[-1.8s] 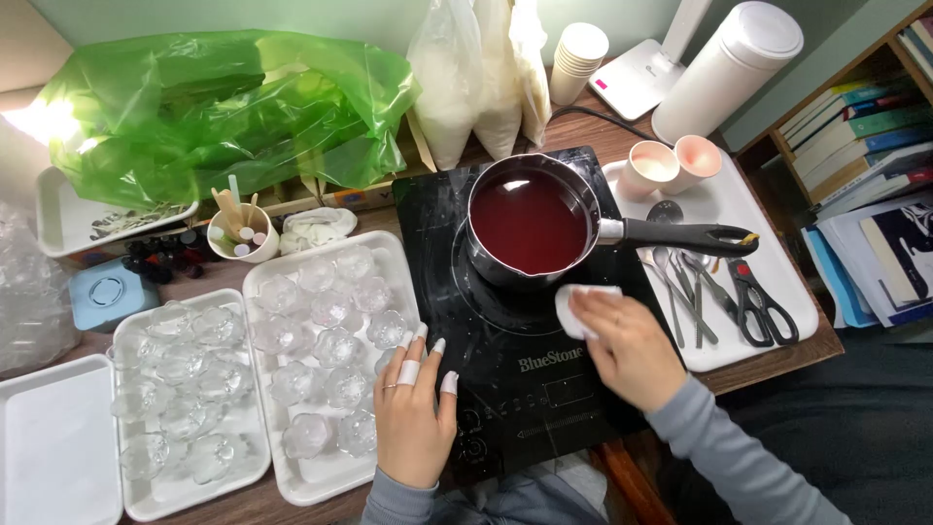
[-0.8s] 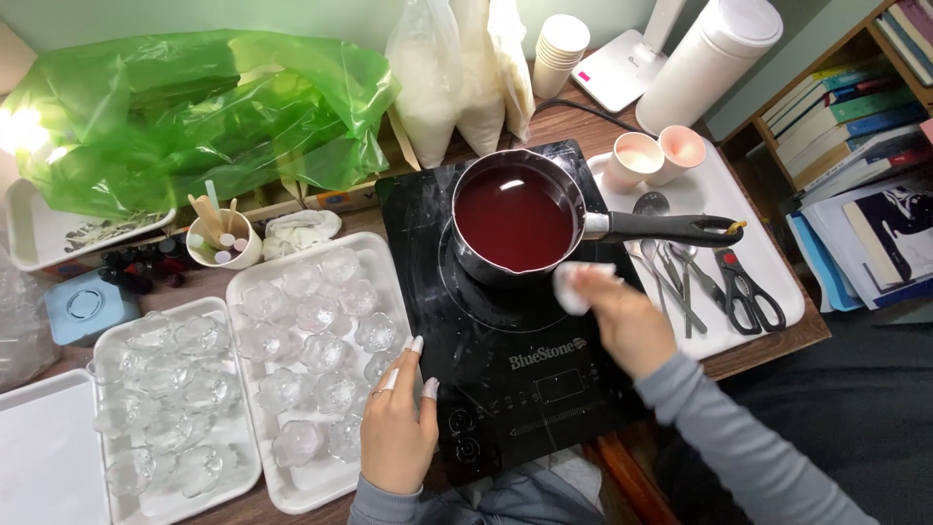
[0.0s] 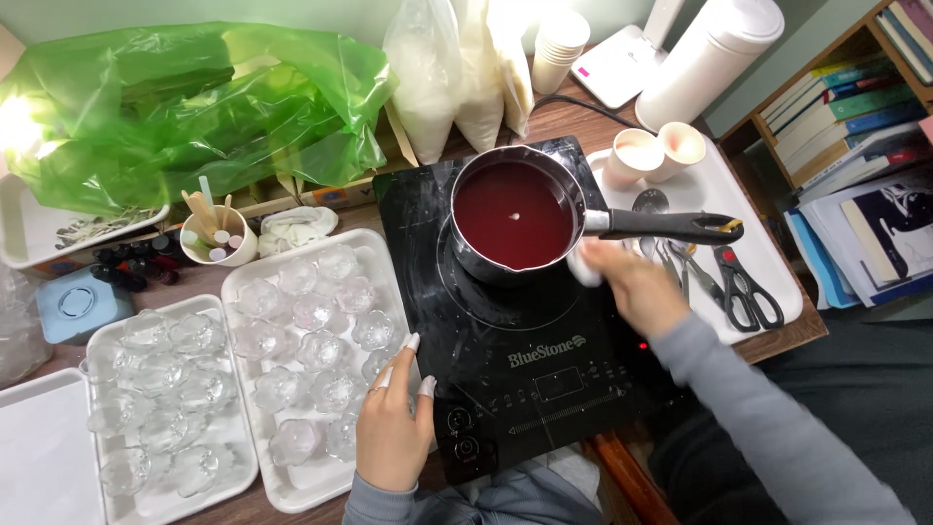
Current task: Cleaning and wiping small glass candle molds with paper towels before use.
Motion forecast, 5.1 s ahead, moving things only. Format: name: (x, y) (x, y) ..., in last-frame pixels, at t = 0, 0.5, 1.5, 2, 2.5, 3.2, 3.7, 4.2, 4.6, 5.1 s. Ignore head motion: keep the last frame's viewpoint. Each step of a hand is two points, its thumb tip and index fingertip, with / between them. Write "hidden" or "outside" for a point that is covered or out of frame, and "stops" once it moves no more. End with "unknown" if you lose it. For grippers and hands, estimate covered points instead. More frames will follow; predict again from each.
small folded white paper wipe: (583, 264) (526, 272) (391, 290) (401, 299) (396, 260) (408, 168) (390, 276) (431, 325) (409, 325) (406, 307)
left hand: (429, 381)/(410, 339) (426, 384)/(408, 337) (416, 387)/(396, 351) (422, 386)/(401, 351) (420, 384)/(399, 352) (420, 389)/(398, 350) (413, 388)/(394, 357) (420, 385)/(395, 348) (422, 389)/(399, 354) (421, 388)/(399, 357)
right hand: (611, 274)/(581, 254) (569, 201)/(558, 173) (443, 309)/(395, 281) (450, 317)/(412, 281) (431, 283)/(420, 245) (401, 188)/(412, 181) (431, 295)/(404, 265) (487, 333)/(436, 316) (473, 322)/(415, 309) (463, 315)/(415, 295)

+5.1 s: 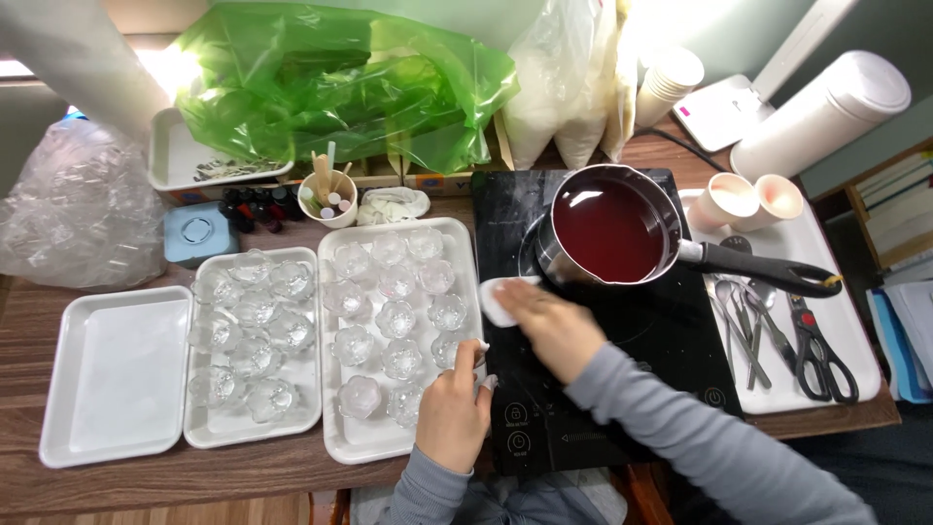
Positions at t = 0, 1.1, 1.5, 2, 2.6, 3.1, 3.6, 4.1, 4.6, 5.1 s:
small folded white paper wipe: (501, 299) (412, 277) (253, 43) (256, 37) (238, 8) (238, 8) (238, 8) (238, 8) hidden hidden
crumpled stained tissue: (394, 206) (394, 206) (394, 206) (394, 206) (394, 206) (371, 196) (373, 191) (315, 35) (312, 66) (298, 38)
green plastic bag: (344, 88) (344, 88) (344, 88) (344, 88) (344, 88) (344, 88) (344, 88) (344, 88) (344, 63) (338, 64)
left hand: (491, 380)/(476, 346) (433, 366)/(421, 336) (379, 309)/(362, 282) (346, 246)/(330, 223) (331, 216)/(314, 195) (303, 172)/(290, 159) (294, 154)/(281, 139) (252, 97)/(209, 31) (237, 68)/(210, 48) (231, 58)/(213, 46)
right hand: (540, 319)/(499, 290) (478, 277)/(451, 263) (357, 55)/(321, 37) (322, 62)/(316, 59) (334, 107)/(338, 105) (362, 192)/(377, 180) (385, 170)/(380, 174) (333, 29)/(330, 21) (339, 67)/(333, 48) (400, 7)/outside

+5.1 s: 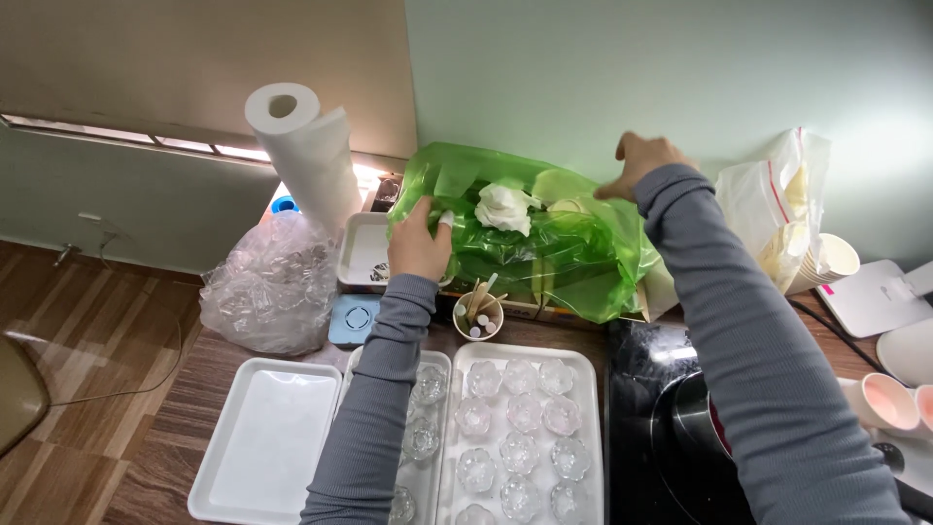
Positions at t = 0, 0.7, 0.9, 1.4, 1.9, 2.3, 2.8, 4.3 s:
green plastic bag: (528, 230) (540, 158) (524, 180) (599, 184) (609, 210) stops
paper towel roll: (305, 157) (305, 157) (305, 157) (305, 157) (305, 157) (305, 157) (301, 140) (462, 481)
left hand: (448, 216)/(435, 202) (505, 126)/(469, 59) (544, 161)/(519, 85) (519, 210)/(514, 151) (485, 229)/(475, 199) (382, 224)/(364, 188) (350, 179)/(259, 148) (408, 503)/(457, 435)
right hand: (593, 195)/(619, 156) (620, 87)/(631, 38) (555, 120)/(562, 59) (660, 105)/(661, 90) (507, 164)/(501, 110) (378, 176)/(375, 158) (300, 168)/(295, 115) (502, 434)/(490, 407)

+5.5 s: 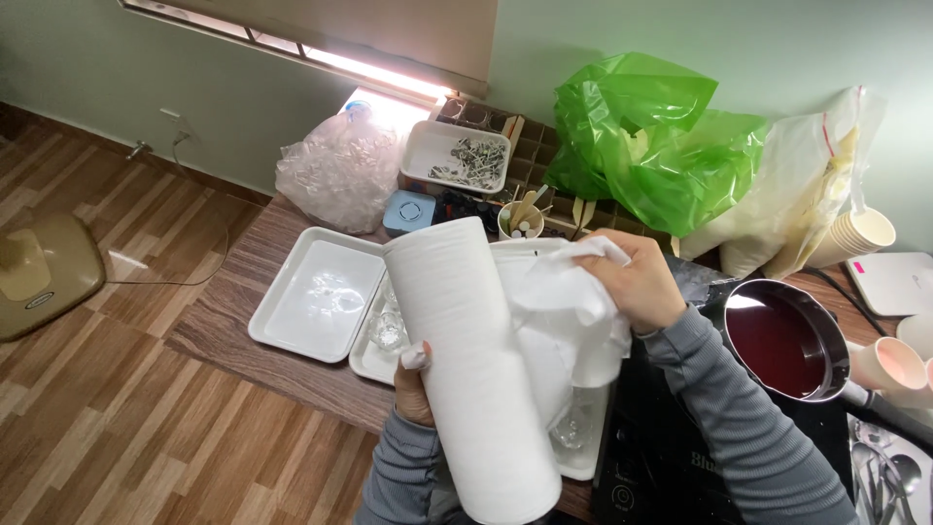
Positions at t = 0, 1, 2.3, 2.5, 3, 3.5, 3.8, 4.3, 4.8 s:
paper towel roll: (469, 372) (346, 397) (452, 222) (504, 181) (534, 241) (562, 182) (545, 228) (580, 215) (595, 197)
large white paper towel sheet: (569, 321) (608, 265) (574, 290) (553, 306) (573, 303) (562, 286) (567, 324) (571, 307) (590, 297)
left hand: (425, 351)/(466, 314) (423, 351)/(444, 297) (469, 258)/(428, 171) (526, 262)/(455, 165) (478, 321)/(492, 241) (450, 246)/(469, 247) (470, 245)/(482, 242) (444, 241)/(455, 247) (496, 269)/(493, 220)
right hand: (579, 262)/(569, 258) (644, 192)/(641, 169) (537, 208)/(528, 199) (512, 267)/(539, 145) (578, 228)/(556, 173) (560, 250)/(570, 179) (536, 301)/(557, 196) (592, 281)/(599, 223) (622, 225)/(638, 153)

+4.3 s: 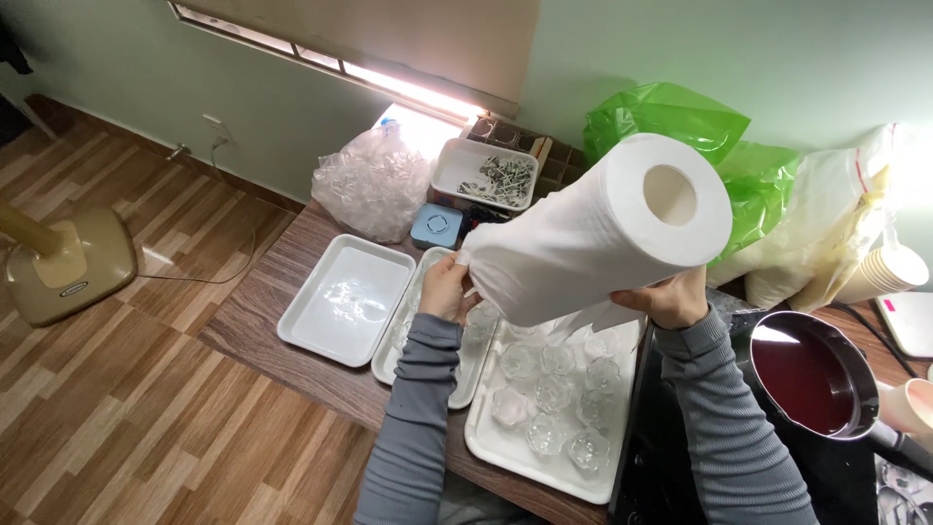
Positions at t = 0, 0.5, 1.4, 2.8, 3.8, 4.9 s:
paper towel roll: (605, 230) (618, 212) (525, 261) (456, 33) (439, 77) (421, 110)
large white paper towel sheet: (590, 321) (611, 311) (599, 305) (459, 146) (452, 142) (474, 217)
left hand: (467, 250)/(477, 256) (518, 279)/(518, 231) (473, 340)/(513, 300) (452, 91)/(388, 6) (426, 107)/(395, 51) (467, 176)/(466, 158)
right hand: (612, 296)/(621, 240) (647, 241)/(664, 173) (587, 218)/(573, 214) (417, 72)/outside (416, 86)/(456, 49) (464, 119)/(476, 118)

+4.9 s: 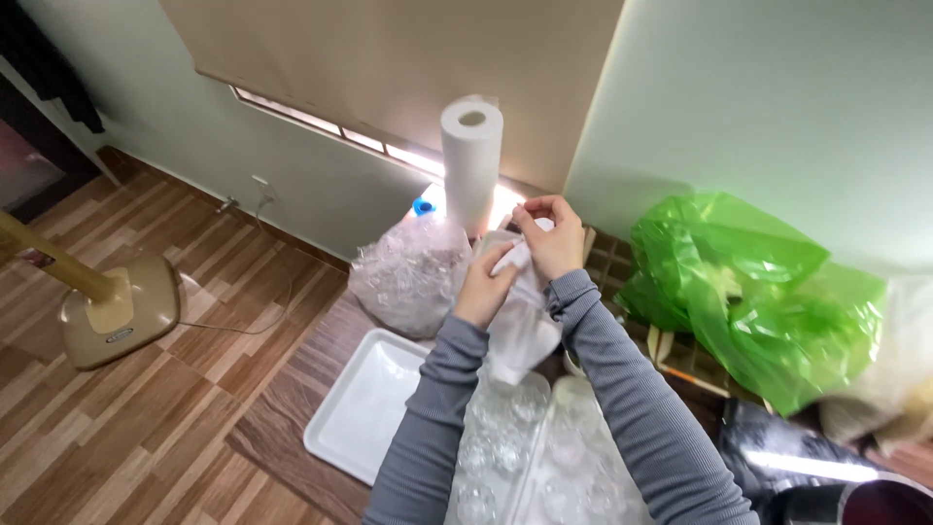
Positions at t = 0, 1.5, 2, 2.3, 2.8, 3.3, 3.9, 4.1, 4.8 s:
large white paper towel sheet: (520, 309) outside outside outside outside outside outside outside outside
left hand: (515, 265)/(515, 245) (603, 514)/(600, 513) outside/(648, 512) outside/(626, 516) outside/(630, 497) outside outside/(547, 524) outside outside/(608, 516)
right hand: (517, 211)/(528, 208) outside/(730, 509) outside outside outside outside outside outside outside

